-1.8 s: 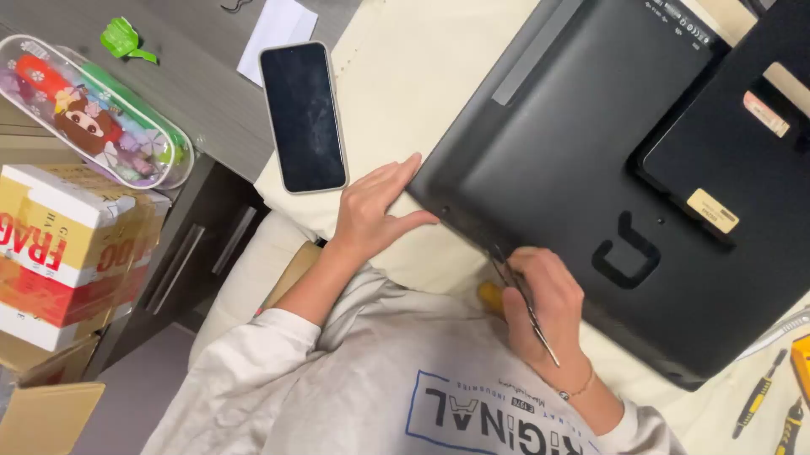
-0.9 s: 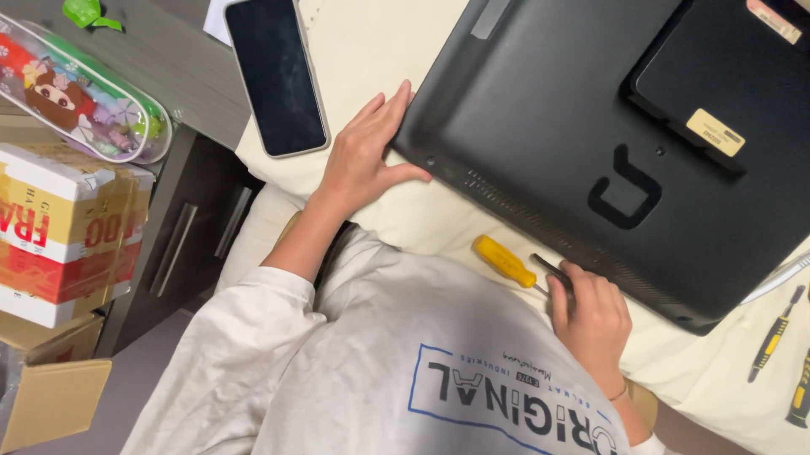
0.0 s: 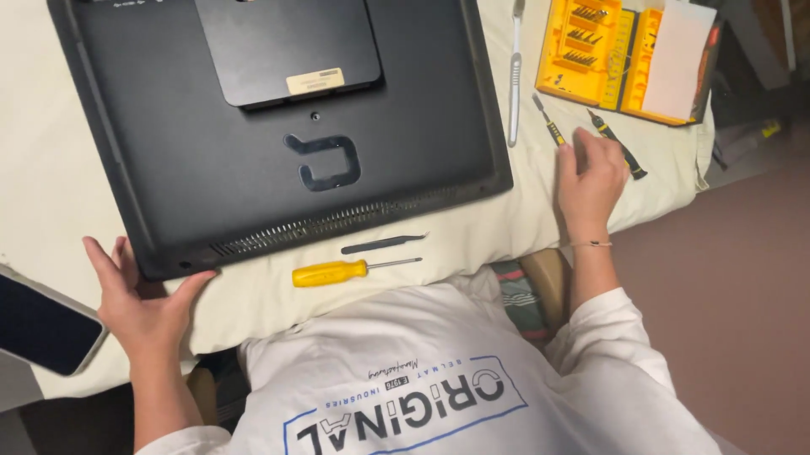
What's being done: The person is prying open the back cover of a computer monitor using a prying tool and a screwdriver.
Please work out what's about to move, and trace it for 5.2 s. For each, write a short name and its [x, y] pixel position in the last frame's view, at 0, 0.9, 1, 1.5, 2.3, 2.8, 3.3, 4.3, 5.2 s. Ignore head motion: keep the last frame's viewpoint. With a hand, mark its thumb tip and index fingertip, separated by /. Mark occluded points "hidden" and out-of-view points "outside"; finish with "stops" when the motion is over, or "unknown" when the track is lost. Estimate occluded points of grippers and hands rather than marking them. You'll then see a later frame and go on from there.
yellow-handled screwdriver: [348, 270] [348, 270] [348, 270] [348, 270] [287, 281] [75, 357] [102, 260] [99, 262] outside
black and yellow metal prying tool: [554, 130] [352, 272] [354, 273] [353, 266] [291, 278] [303, 289] [283, 284] [275, 279] [275, 278]
left hand: [208, 275]/[85, 247] [219, 267]/[85, 244] [218, 269]/[85, 246] [217, 269]/[82, 252] [262, 298]/[254, 286] [92, 374]/[53, 386] [187, 266]/[124, 249] [138, 270]/[55, 270] outside
right hand: [566, 148]/[578, 131] [354, 286]/[341, 255] [356, 286]/[344, 255] [357, 273]/[347, 249] [296, 284]/[299, 270] [306, 279]/[297, 300] [289, 283]/[285, 300] [282, 278]/[285, 300] [282, 274]/[285, 293]

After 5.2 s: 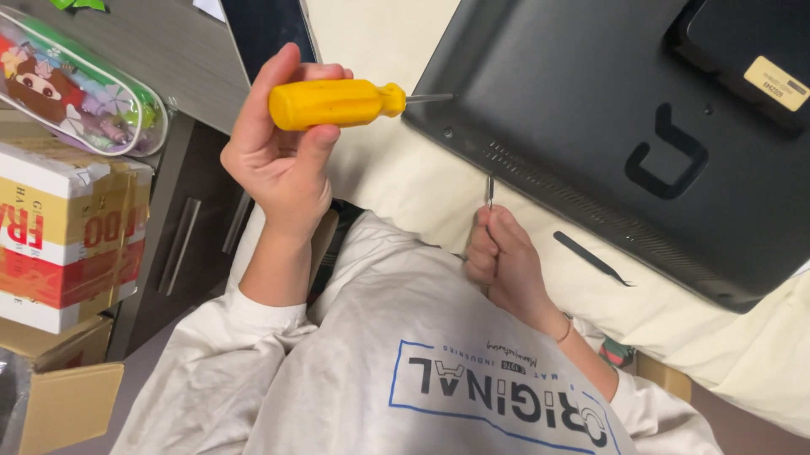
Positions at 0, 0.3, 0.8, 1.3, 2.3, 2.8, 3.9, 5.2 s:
yellow-handled screwdriver: [354, 102] [318, 116] [428, 71] [424, 78] [415, 74] [393, 60] [395, 64] [402, 69]
black and yellow metal prying tool: [490, 209] [516, 225] [551, 238] [580, 252] [705, 321] [703, 337] [653, 296] [659, 318]
left hand: [329, 126]/[291, 54] [282, 141]/[255, 68] [483, 103]/[418, 73] [473, 98]/[407, 89] [450, 86]/[390, 92] [435, 84]/[408, 24] [435, 90]/[400, 67] [448, 94]/[409, 68]
right hand: [493, 208]/[486, 228] [516, 231]/[507, 240] [551, 243]/[538, 248] [576, 257]/[567, 264] [706, 322]/[689, 329] [709, 319]/[704, 334] [654, 303]/[638, 311] [677, 296]/[660, 311]

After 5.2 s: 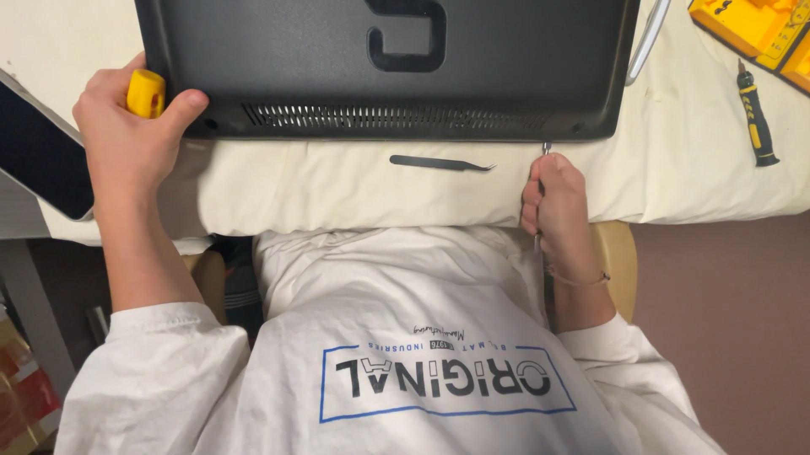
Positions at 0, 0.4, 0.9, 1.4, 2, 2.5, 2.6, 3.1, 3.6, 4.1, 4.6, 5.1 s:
yellow-handled screwdriver: [146, 94] [146, 94] [146, 100] [153, 100] [153, 99] [157, 99] [160, 100] [166, 103] [167, 102] [169, 104] [163, 103] [97, 130]
black and yellow metal prying tool: [542, 187] [524, 175] [491, 190] [493, 192] [445, 196] [412, 199] [405, 198] [387, 187] [382, 193] [373, 194] [324, 187] [338, 182]
left hand: [206, 93]/[164, 88] [208, 92]/[161, 99] [205, 96]/[147, 63] [207, 96]/[145, 61] [212, 97]/[168, 68] [216, 99]/[152, 58] [227, 111]/[150, 56] [229, 112]/[174, 95] [227, 108]/[166, 76] [225, 107]/[164, 78] [222, 109]/[165, 85] [138, 118]/[102, 158]
right hand: [547, 158]/[537, 180] [525, 171]/[517, 194] [487, 153]/[482, 176] [486, 165]/[480, 184] [431, 170]/[428, 194] [395, 177]/[389, 201] [387, 175]/[383, 200] [357, 161]/[356, 182] [356, 173]/[352, 192] [339, 174]/[339, 195] [285, 149]/[284, 178] [286, 148]/[306, 171]

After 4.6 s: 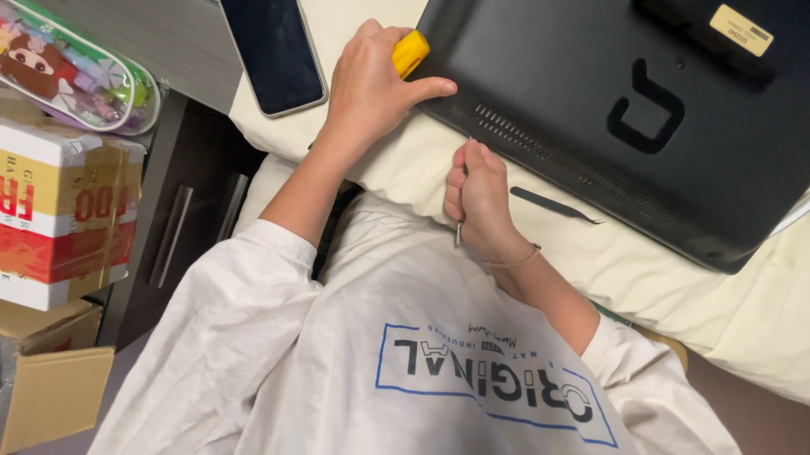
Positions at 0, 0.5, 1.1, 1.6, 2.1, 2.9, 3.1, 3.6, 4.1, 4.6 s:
black curved tweezers: [553, 205] [553, 205] [553, 205] [553, 205] [553, 205] [553, 205] [557, 208] [568, 217] [496, 131] [493, 132]
yellow-handled screwdriver: [408, 54] [366, 51] [361, 80] [392, 143] [406, 157] [403, 156] [403, 152] [392, 136] [393, 129] [393, 129]
black and yellow metal prying tool: [463, 187] [477, 186] [476, 182] [479, 178] [483, 174] [478, 167] stops
left hand: [456, 85]/[413, 40] [402, 59]/[352, 75] [406, 68]/[373, 85] [415, 87]/[407, 101] [421, 101]/[416, 104] [423, 104]/[404, 106] [430, 100]/[409, 107] [425, 99]/[397, 107] [423, 104]/[406, 96] [423, 108]/[407, 95]
right hand: [473, 142]/[463, 166] [476, 142]/[484, 170] [475, 142]/[478, 169] [480, 134]/[480, 163] [480, 136]/[474, 160] [475, 177]/[482, 158] [525, 202]/[524, 188] [571, 222]/[564, 200] [466, 112]/[470, 111] [467, 115]/[465, 114]

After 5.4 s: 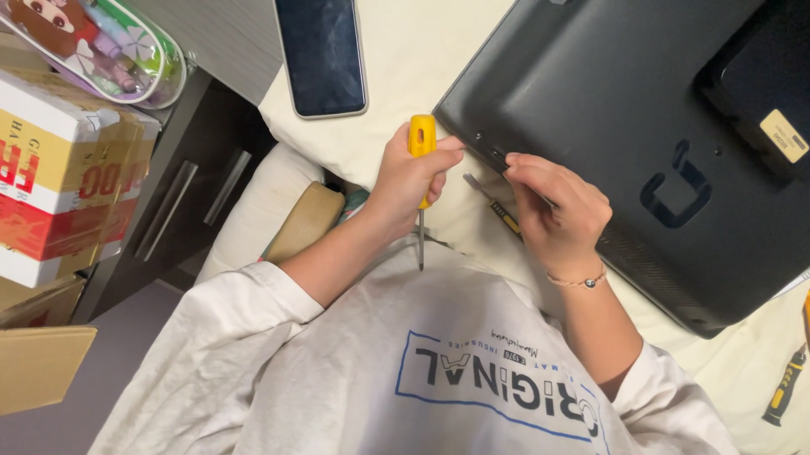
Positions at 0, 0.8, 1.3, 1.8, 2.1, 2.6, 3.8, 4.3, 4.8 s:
black curved tweezers: [525, 181] [531, 180] [526, 168] [528, 177] [529, 181] [529, 180] [528, 182] [537, 153] [536, 152]
right hand: [513, 165]/[506, 173] [512, 160]/[507, 169] [521, 154]/[511, 166] [514, 157]/[525, 164] [515, 153]/[519, 161] [513, 154]/[520, 162] [513, 164]/[517, 165] [521, 152]/[532, 155] [519, 147]/[520, 154]

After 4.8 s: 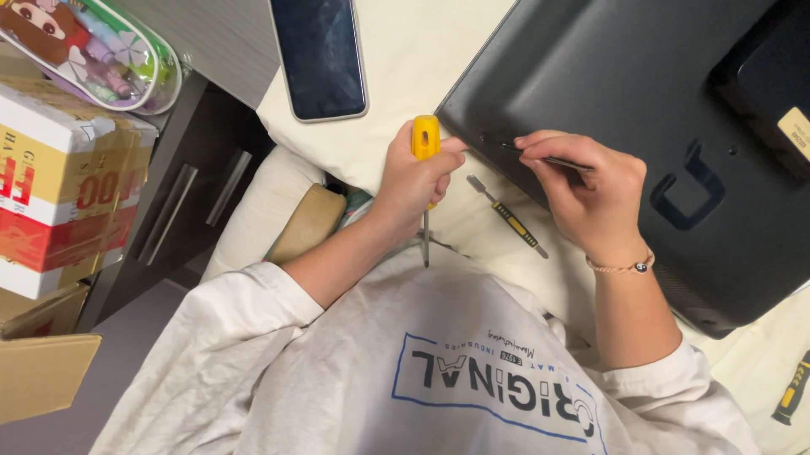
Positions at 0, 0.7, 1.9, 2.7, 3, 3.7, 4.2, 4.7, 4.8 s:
black curved tweezers: [542, 154] [533, 185] [510, 201] [511, 206] [510, 207] [529, 188] [528, 193] [535, 204] [545, 212]
right hand: [524, 149]/[526, 157] [516, 157]/[527, 175] [492, 163]/[503, 171] [497, 165]/[503, 177] [489, 174]/[504, 177] [497, 165]/[507, 161] [496, 169]/[501, 167] [502, 182]/[511, 182] [507, 186]/[519, 187]

